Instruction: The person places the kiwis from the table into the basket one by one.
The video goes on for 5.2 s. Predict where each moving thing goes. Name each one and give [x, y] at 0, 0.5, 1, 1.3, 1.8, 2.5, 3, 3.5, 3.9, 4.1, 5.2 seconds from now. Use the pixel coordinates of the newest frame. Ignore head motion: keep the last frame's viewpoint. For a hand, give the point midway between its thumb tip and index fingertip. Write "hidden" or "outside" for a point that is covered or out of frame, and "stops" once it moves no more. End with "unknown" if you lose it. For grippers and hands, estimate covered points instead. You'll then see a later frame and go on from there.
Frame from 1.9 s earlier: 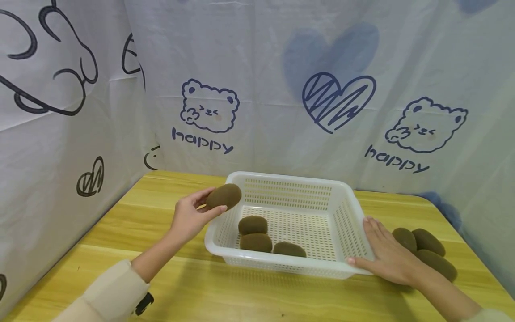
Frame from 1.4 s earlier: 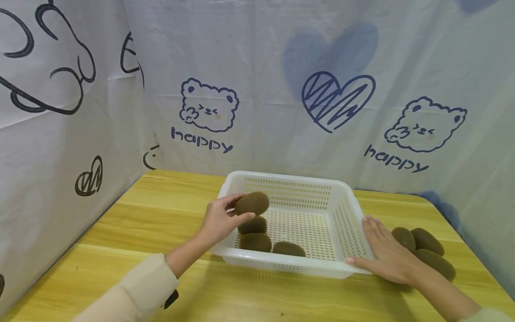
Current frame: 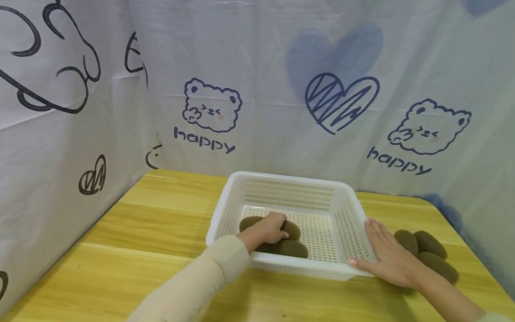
brown kiwi: hidden hidden hidden hidden hidden [396, 274] [396, 274] [400, 273] [400, 274] [401, 273] [408, 248]
left hand: [285, 226] [284, 223] [277, 213] [260, 213] unknown

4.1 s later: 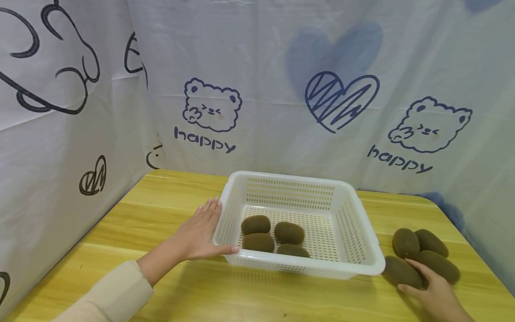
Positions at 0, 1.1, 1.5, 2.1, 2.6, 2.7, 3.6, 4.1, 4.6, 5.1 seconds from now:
brown kiwi: [402, 272] [410, 246] [403, 235] [388, 222] [358, 212] [352, 211] [322, 245] [323, 250] stops
right hand: [391, 264] [402, 242] [397, 232] [383, 221] [353, 211] [348, 210] [319, 243] [323, 246] [325, 223] [351, 213]

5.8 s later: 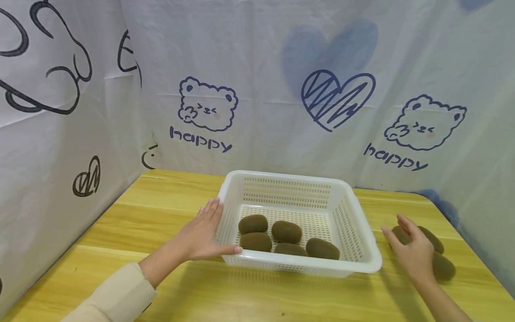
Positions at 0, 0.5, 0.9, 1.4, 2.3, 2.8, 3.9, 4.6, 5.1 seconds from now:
brown kiwi: [401, 236] [402, 239] [403, 238] [399, 236] [392, 236] [391, 229] [383, 212] [354, 204] [327, 208]
right hand: [381, 217] [393, 225] [396, 226] [391, 228] [385, 231] [385, 224] [378, 206] [349, 199] [324, 203]

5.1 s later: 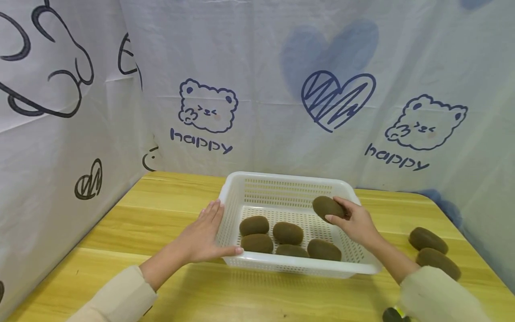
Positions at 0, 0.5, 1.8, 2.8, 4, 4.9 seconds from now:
brown kiwi: [328, 209] [318, 221] [319, 230] stops
right hand: [325, 204] [313, 214] [318, 217] [352, 215] [400, 234] [428, 245]

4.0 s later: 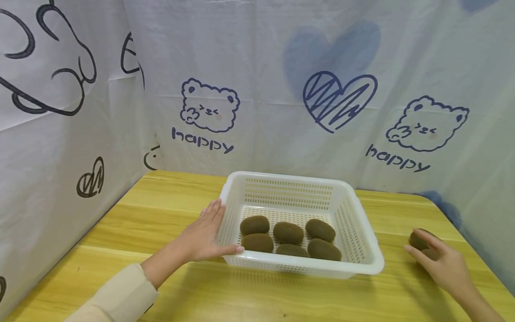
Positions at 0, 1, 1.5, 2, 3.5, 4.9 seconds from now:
brown kiwi: [438, 265] [438, 265] [437, 265] [437, 266] [419, 243] [357, 204]
right hand: [400, 234] [428, 246] [431, 251] [429, 254] [412, 234] [350, 198]

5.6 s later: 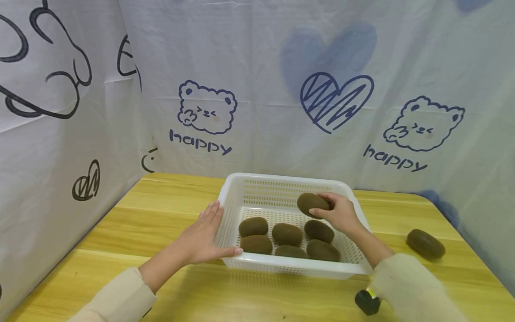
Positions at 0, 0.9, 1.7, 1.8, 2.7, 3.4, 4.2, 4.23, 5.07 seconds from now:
brown kiwi: [314, 205] [299, 215] stops
right hand: [310, 199] [297, 208] [323, 197] [328, 196] [381, 206] [408, 226] [415, 238] stops

